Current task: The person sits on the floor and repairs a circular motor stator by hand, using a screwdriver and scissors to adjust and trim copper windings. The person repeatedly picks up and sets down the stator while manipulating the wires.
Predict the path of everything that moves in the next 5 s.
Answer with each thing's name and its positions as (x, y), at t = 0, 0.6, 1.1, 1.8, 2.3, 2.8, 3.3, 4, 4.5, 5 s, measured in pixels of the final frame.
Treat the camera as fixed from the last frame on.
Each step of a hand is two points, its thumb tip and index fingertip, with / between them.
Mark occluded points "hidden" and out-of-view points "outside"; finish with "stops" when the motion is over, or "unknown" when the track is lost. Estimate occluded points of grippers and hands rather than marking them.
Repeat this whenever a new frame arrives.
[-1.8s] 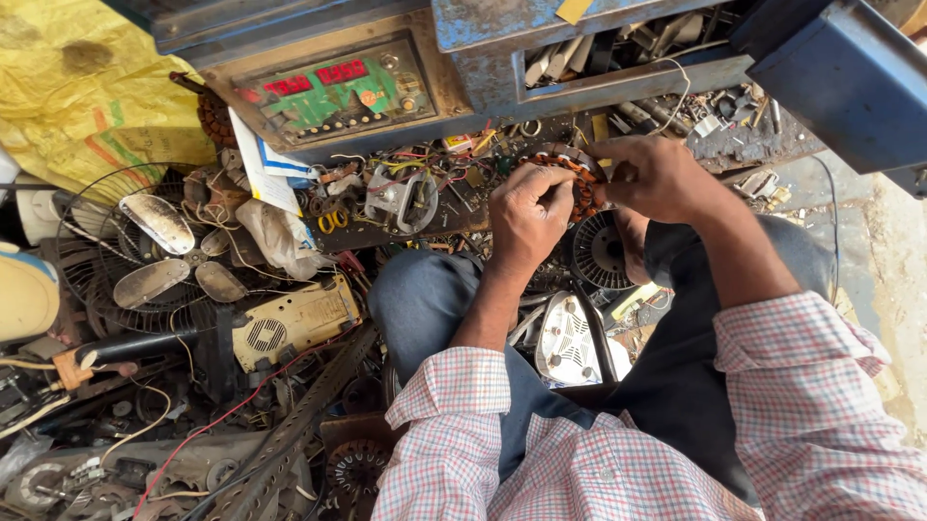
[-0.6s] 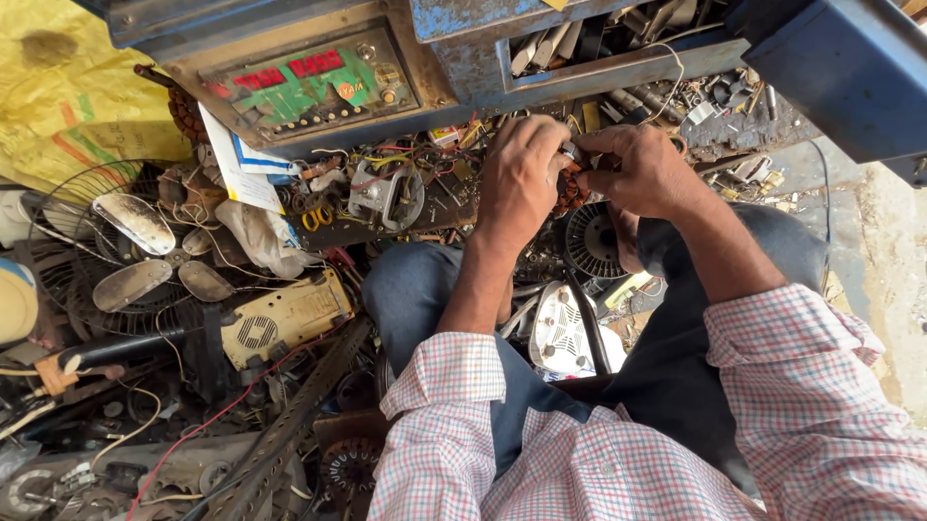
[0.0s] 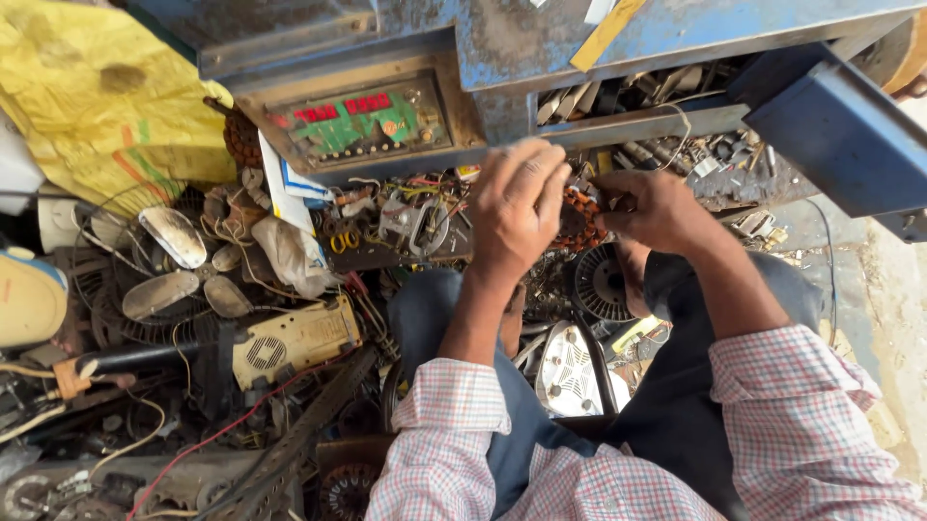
orange-handled scissors with tape roll: hidden hidden hidden (650, 204) (632, 169) (648, 110) outside (696, 29) stops
yellow-brown insulation strip: (605, 35) (624, 73) (635, 95) (668, 84) (687, 74) (732, 19) stops
left hand: (572, 162)/(565, 144) (556, 74)/(564, 67) (556, 134)/(551, 118) (583, 117)/(577, 100) (598, 108)/(593, 95) (610, 32)/(601, 13) (543, 69)/(540, 32) (566, 237)/(567, 225) (570, 228)/(565, 212) (544, 209)/(544, 204)
right hand: (599, 223)/(596, 175) (651, 210)/(653, 200) (667, 168)/(663, 173) (657, 237)/(642, 177) (643, 211)/(633, 141) (660, 150)/(644, 73) outside (589, 221)/(580, 214) (584, 231)/(583, 219) (597, 213)/(604, 183)

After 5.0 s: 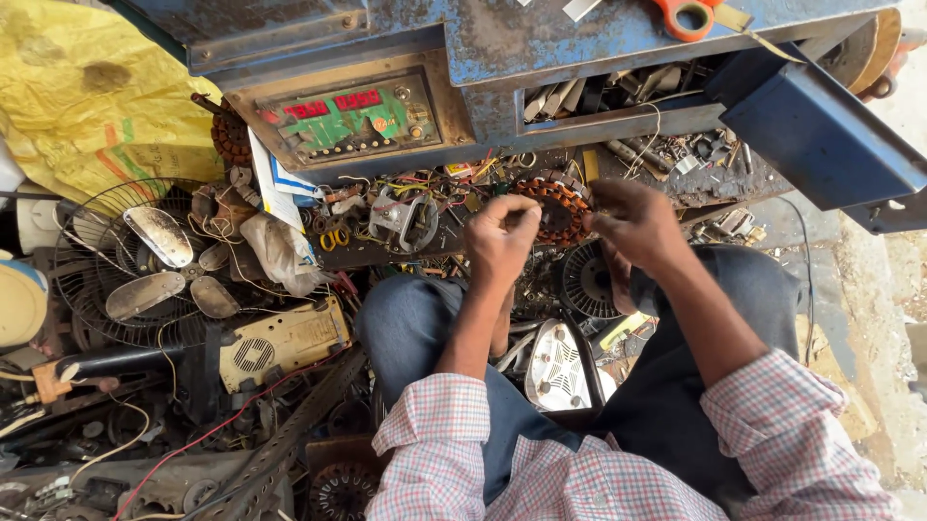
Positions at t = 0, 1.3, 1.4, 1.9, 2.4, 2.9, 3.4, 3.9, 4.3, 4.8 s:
copper-wound motor stator: (552, 210) (556, 203) (556, 202) (561, 205) (563, 206) (562, 198) (561, 215) (571, 215) (570, 211) (561, 204)
left hand: (535, 210)/(536, 205) (543, 209)/(552, 192) (542, 204)/(552, 191) (548, 193)/(545, 167) (556, 201)/(552, 164) (553, 211)/(558, 175) (550, 210)/(549, 181) (551, 209)/(555, 193) (549, 207)/(558, 195) (543, 196)/(546, 180)
right hand: (588, 214)/(595, 184) (570, 220)/(562, 183) (570, 221)/(563, 184) (570, 224)/(565, 189) (572, 226)/(564, 192) (562, 229)/(569, 200) (570, 215)/(567, 182) (579, 199)/(566, 183) (575, 203)/(571, 187) (564, 193)/(561, 176)

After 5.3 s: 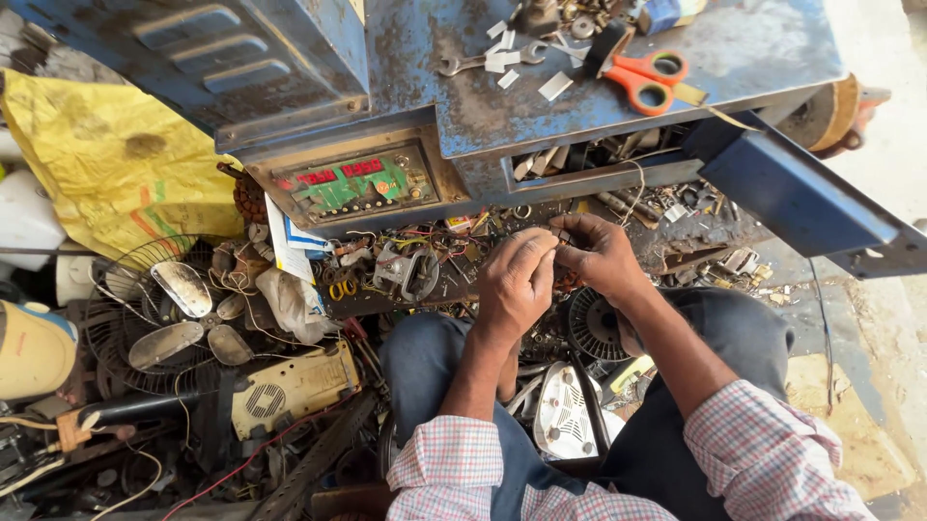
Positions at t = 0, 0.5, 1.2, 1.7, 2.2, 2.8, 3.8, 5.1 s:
copper-wound motor stator: (562, 255) (549, 262) (608, 280) (626, 274) (598, 275) (566, 261) (569, 262) (557, 264)
green-handled screwdriver: hidden hidden (545, 252) (525, 230) (511, 231) stops
left hand: (548, 247)/(550, 236) (481, 259)/(477, 248) (510, 256)/(522, 233) (496, 244)/(494, 218) (560, 256)/(564, 235) (539, 266)/(553, 253) (556, 270)/(561, 267) (544, 177)/(498, 91)
right hand: (553, 248)/(552, 225) (560, 264)/(564, 233) (620, 282)/(617, 254) (637, 273)/(636, 245) (607, 278)/(606, 248) (568, 274)/(567, 246) (564, 278)/(564, 249) (574, 249)/(568, 230)

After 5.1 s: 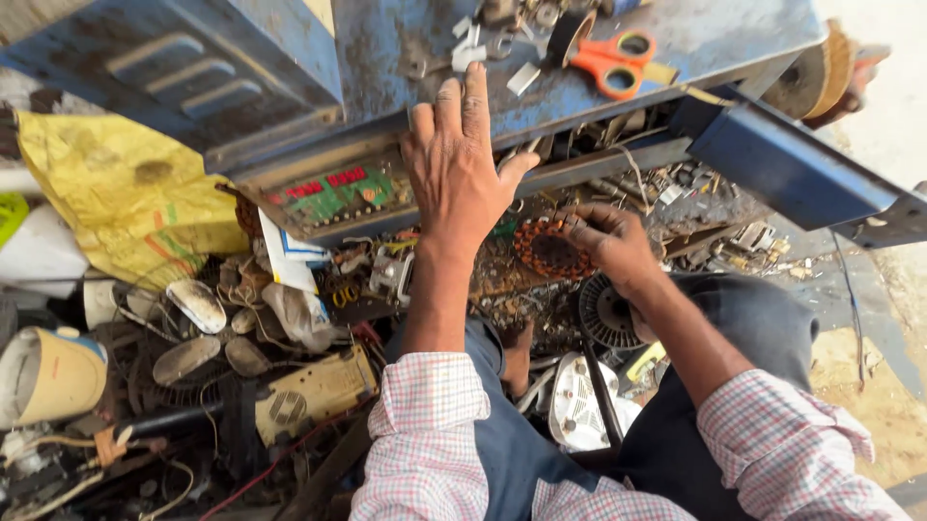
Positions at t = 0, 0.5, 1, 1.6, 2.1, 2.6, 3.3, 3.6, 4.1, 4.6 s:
copper-wound motor stator: (555, 247) (566, 242) (564, 241) (567, 242) (570, 234) (577, 231) (571, 243) stops
small white insulation piece: hidden hidden (542, 224) (543, 219) hidden hidden (562, 225) stops
left hand: (530, 158)/(474, 74) (551, 201)/(549, 197) (538, 227)/(533, 221) (535, 230)/(537, 219) (555, 239)/(559, 236) (561, 238)/(566, 231) (551, 227)/(553, 219) (552, 232)/(559, 226) (557, 233)/(568, 226) (560, 231)/(570, 227)

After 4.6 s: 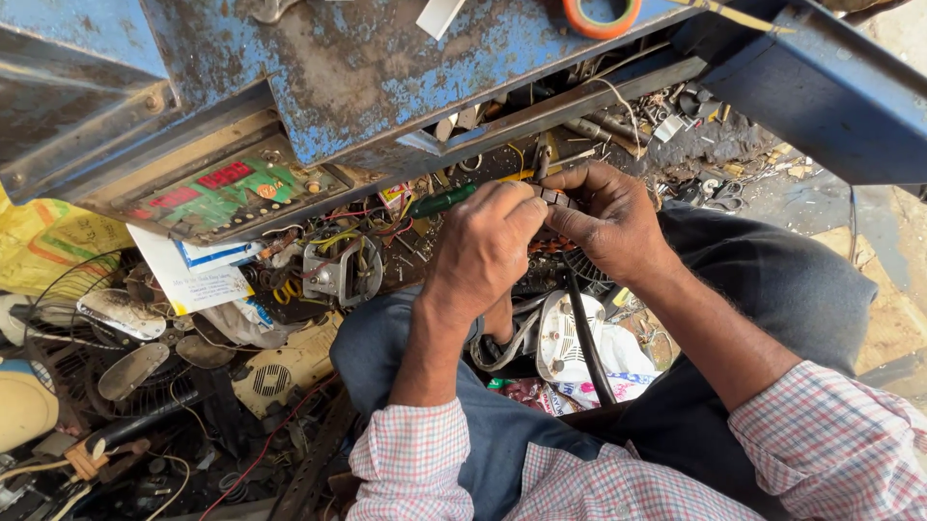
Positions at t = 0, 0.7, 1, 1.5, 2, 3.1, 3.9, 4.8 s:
copper-wound motor stator: (549, 214) (550, 214) (529, 213) (521, 221) (524, 239) (525, 234) (523, 240) (527, 244)
left hand: (529, 209)/(541, 203) (536, 213)/(541, 202) (521, 207)/(521, 174) (522, 199)/(520, 184) (498, 234)/(509, 222) (496, 228)/(506, 227) (497, 240)/(504, 238) (496, 245)/(507, 238)
right hand: (546, 210)/(547, 188) (544, 209)/(544, 185) (540, 211)/(541, 185) (534, 205)/(534, 193) (526, 245)/(524, 210) (534, 230)/(533, 209) (529, 244)/(524, 217) (544, 242)/(535, 218)

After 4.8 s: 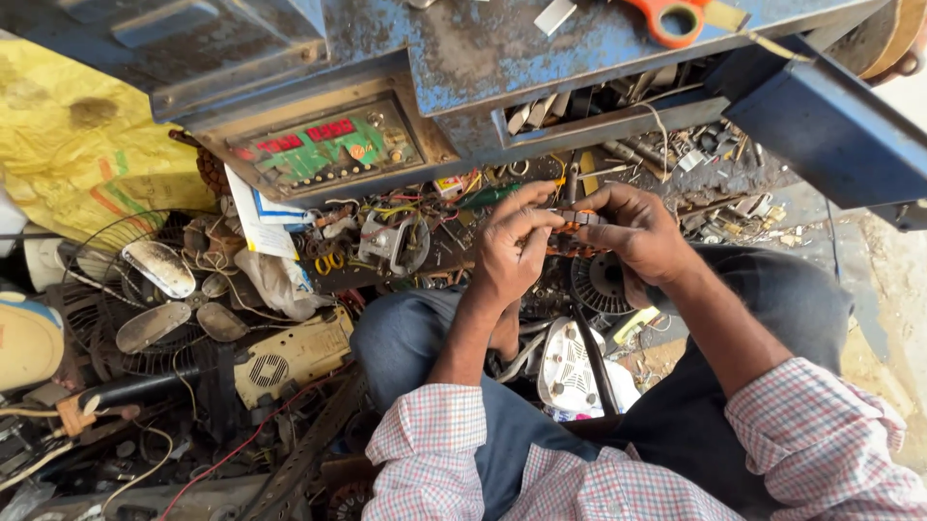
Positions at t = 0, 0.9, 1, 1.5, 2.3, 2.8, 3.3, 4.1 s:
left hand: (546, 224)/(557, 218) (550, 237)/(558, 236) (544, 236)/(552, 229) (551, 237)/(559, 230) (542, 163)/(529, 127) (554, 101)/outside (539, 101)/(531, 45) (547, 211)/(545, 208)

